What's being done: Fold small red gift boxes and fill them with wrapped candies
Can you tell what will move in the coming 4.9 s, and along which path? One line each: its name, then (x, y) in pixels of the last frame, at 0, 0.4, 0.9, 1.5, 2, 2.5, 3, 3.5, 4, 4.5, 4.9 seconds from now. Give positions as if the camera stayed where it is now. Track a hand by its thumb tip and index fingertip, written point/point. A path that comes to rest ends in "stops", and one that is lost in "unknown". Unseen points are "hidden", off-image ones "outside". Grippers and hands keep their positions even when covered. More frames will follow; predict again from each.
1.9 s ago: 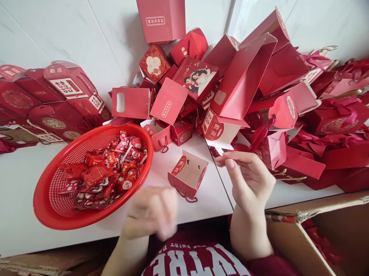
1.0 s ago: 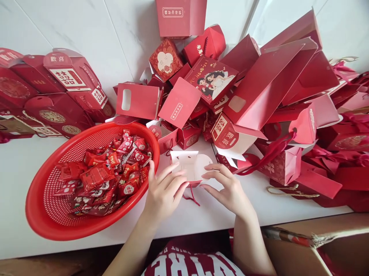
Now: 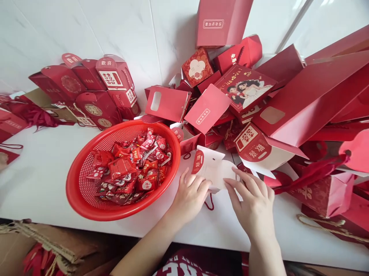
small red gift box with cord handle: (211, 170) (214, 180) (233, 190) (265, 207) (211, 174) (211, 172) (210, 170) (209, 173) (214, 171) (211, 166) (213, 166)
left hand: (208, 190)/(211, 185) (222, 215)/(234, 214) (271, 275)/(273, 209) (234, 214)/(242, 193) (200, 178)/(203, 177) (205, 179)/(191, 155) (202, 179)/(190, 163) (221, 194)/(215, 193) (217, 183)/(225, 176) (214, 182)/(221, 176) (213, 182)/(221, 171)
right hand: (228, 186)/(225, 182) (230, 213)/(224, 207) unknown

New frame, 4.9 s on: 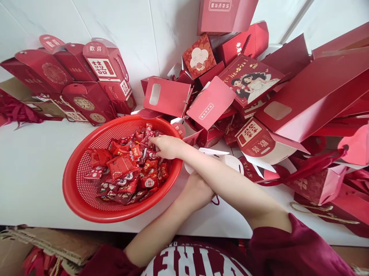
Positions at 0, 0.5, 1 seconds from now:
small red gift box with cord handle: (218, 163) (206, 165) (208, 162)
red and white patterned wrapped candy: (152, 143) (193, 139) (216, 155)
left hand: (218, 178)/(225, 167) (220, 184)/(218, 187) (219, 180)/(223, 181)
right hand: (158, 153)/(151, 147) (202, 138)/(193, 129) (233, 155)/(223, 153)

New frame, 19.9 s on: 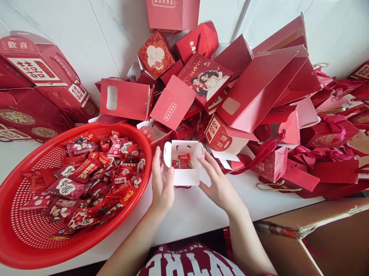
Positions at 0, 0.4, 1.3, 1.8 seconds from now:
left hand: (172, 168)/(159, 150) (162, 161)/(163, 153) (178, 170)/(176, 151) (178, 170)/(177, 152)
right hand: (201, 178)/(196, 158) (198, 173)/(197, 168) (187, 168)/(180, 159) (185, 170)/(190, 151)

